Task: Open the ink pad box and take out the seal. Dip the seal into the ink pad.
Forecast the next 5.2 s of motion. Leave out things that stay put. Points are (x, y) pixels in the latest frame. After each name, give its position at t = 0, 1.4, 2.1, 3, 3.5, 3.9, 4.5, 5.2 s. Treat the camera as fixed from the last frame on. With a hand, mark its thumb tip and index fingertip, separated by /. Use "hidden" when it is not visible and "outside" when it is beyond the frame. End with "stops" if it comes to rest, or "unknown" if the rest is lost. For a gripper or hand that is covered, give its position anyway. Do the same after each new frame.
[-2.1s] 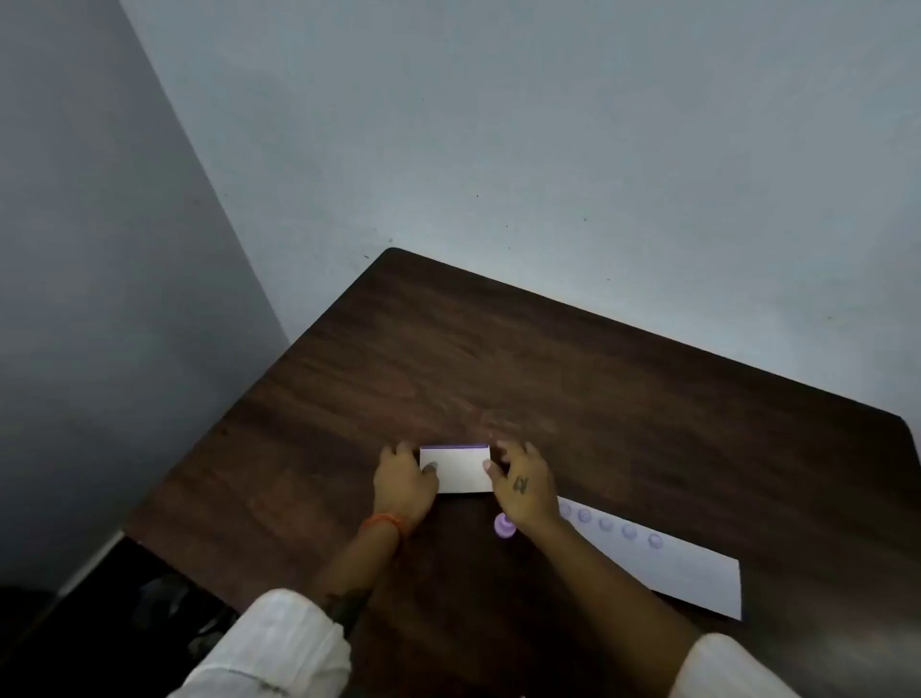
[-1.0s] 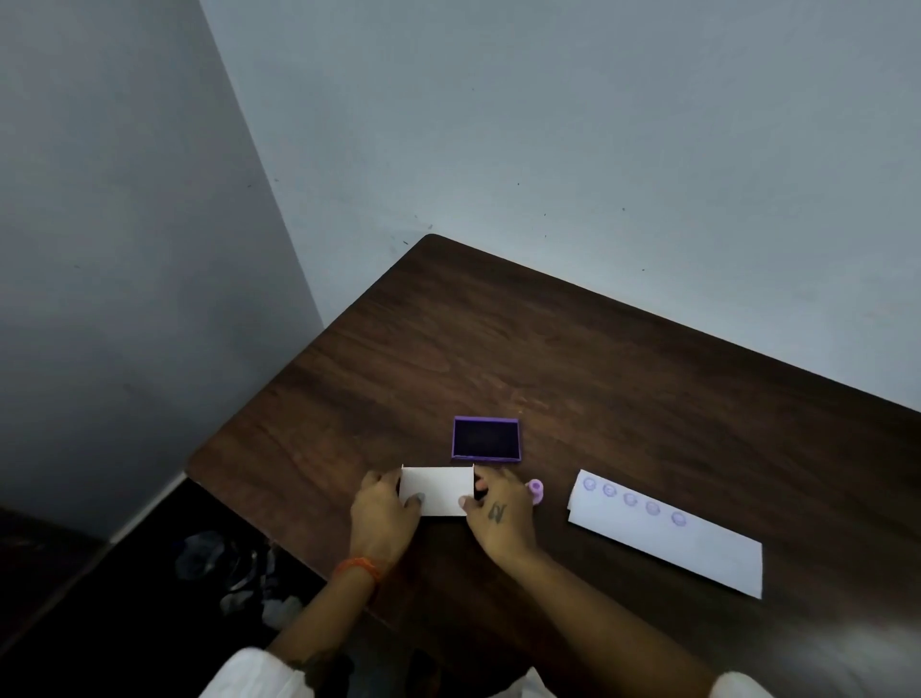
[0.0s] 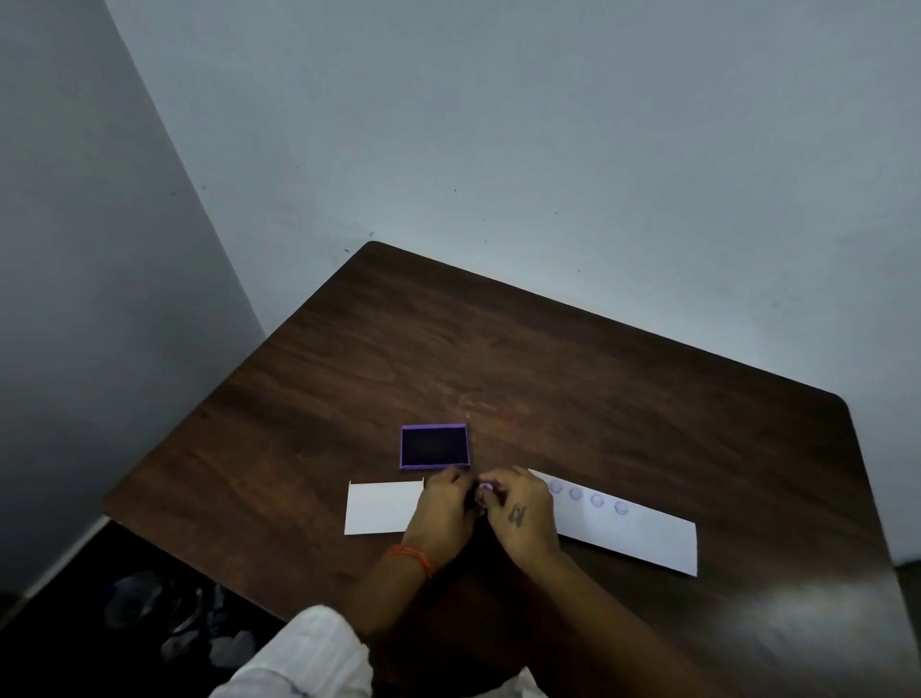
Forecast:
small purple seal stamp: (486, 489) (508, 478) (528, 460) (432, 435) (413, 446) (417, 436) (408, 437) (424, 441)
round purple seal cap: hidden (492, 481) (486, 515) stops
left hand: (478, 495)/(483, 478) (500, 495)/(497, 470) (492, 510)/(495, 497) (417, 460)/(398, 410) stops
right hand: (486, 483)/(474, 484) (500, 476)/(493, 467) (533, 472)/(525, 452) (433, 434)/(427, 428) (416, 447)/(409, 425) (423, 441)/(414, 437) (412, 446)/(405, 418) (431, 437)/(422, 427)

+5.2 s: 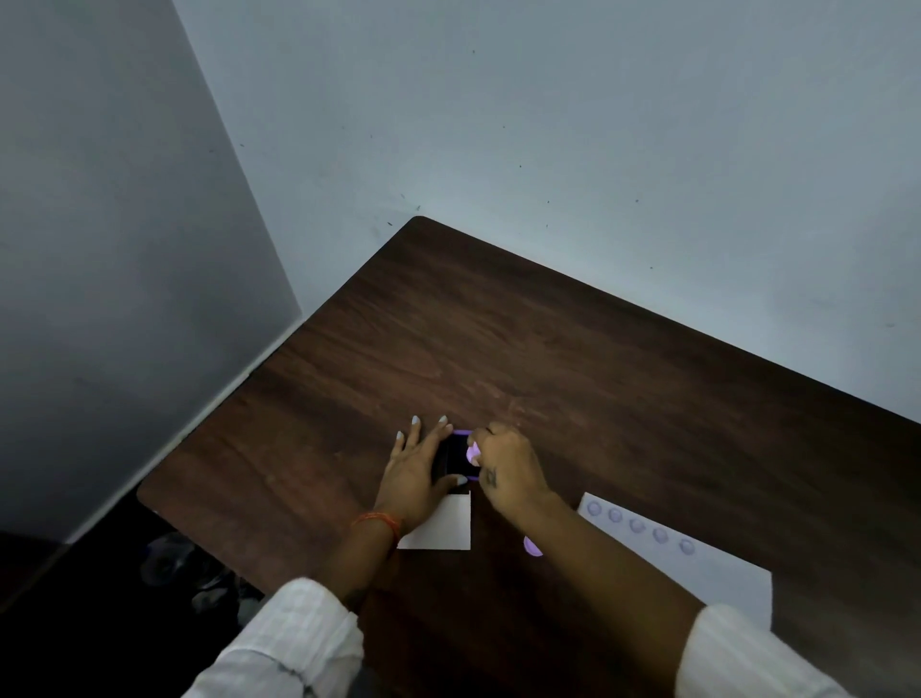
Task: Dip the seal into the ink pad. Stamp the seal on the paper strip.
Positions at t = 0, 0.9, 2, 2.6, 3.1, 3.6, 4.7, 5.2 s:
small purple seal stamp: (473, 453) (483, 448) (500, 455) (501, 457) (496, 448) (501, 439) (785, 549) (747, 559)
left hand: (461, 468)/(448, 417) (462, 468)/(446, 416) (461, 467)/(447, 416) (460, 467)/(448, 417) (461, 468)/(447, 417) (461, 468)/(446, 416) (659, 558)/(656, 489) (676, 563)/(685, 515)
right hand: (481, 450)/(470, 436) (491, 454)/(479, 426) (507, 450)/(499, 443) (504, 450)/(501, 450) (502, 434)/(494, 429) (505, 432)/(502, 438) (789, 559)/(770, 536) (743, 552)/(739, 540)

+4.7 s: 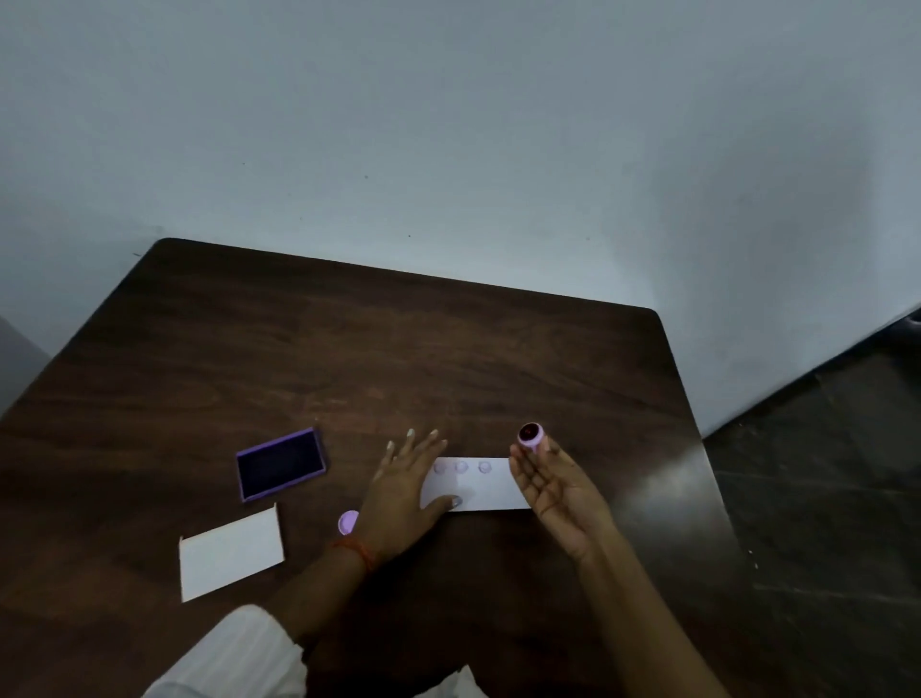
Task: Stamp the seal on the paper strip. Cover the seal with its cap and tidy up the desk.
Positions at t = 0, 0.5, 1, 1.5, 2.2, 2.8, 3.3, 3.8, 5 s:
small purple seal stamp: (532, 438) (523, 458) (504, 464) (500, 468) (510, 460) (520, 452) (496, 501) (480, 503) (389, 504)
round purple seal cap: (348, 522) (348, 522) (348, 522) (348, 522) (348, 522) (348, 522) (348, 522) (360, 519) (366, 509)
left hand: (458, 488)/(445, 430) (482, 485)/(482, 442) (480, 488)/(479, 442) (478, 488)/(479, 443) (479, 486)/(479, 442) (452, 479)/(438, 425) (373, 537)/(354, 490) (375, 524)/(366, 493) (372, 529)/(362, 483)
right hand: (534, 444)/(524, 432) (519, 453)/(515, 444) (506, 466)/(497, 452) (493, 466)/(494, 451) (498, 476)/(492, 454) (520, 458)/(512, 447) (498, 507)/(490, 501) (484, 508)/(474, 499) (375, 516)/(368, 503)

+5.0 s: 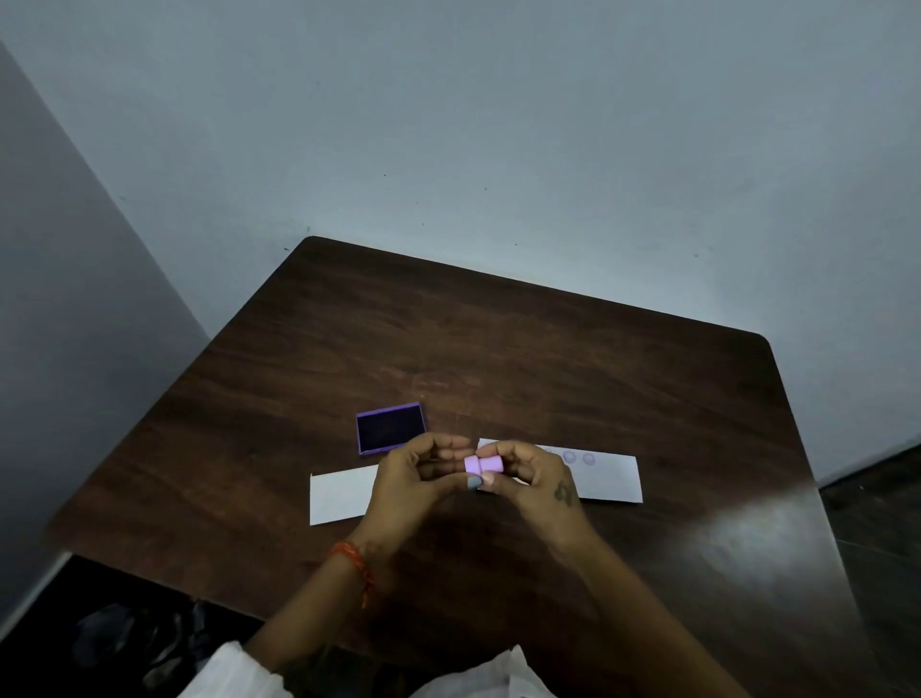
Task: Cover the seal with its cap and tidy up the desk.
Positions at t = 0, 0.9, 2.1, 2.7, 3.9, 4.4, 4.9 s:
white ink pad lid: (347, 494) (347, 494) (347, 494) (347, 494) (390, 437) stops
small purple seal stamp: (491, 465) (477, 457) (447, 475) hidden (443, 481) stops
round purple seal cap: (472, 465) (462, 455) (445, 482) hidden (441, 486) stops
left hand: (475, 483)/(471, 442) (464, 468)/(464, 440) (426, 483)/(415, 448) (330, 460)/(305, 437) (372, 441)/(349, 424) stops
right hand: (478, 473)/(476, 457) (478, 452)/(474, 441) (437, 482)/(431, 476) (375, 456)/(390, 429) (409, 433)/(419, 404) (413, 439)/(421, 408) (419, 437)/(425, 412)

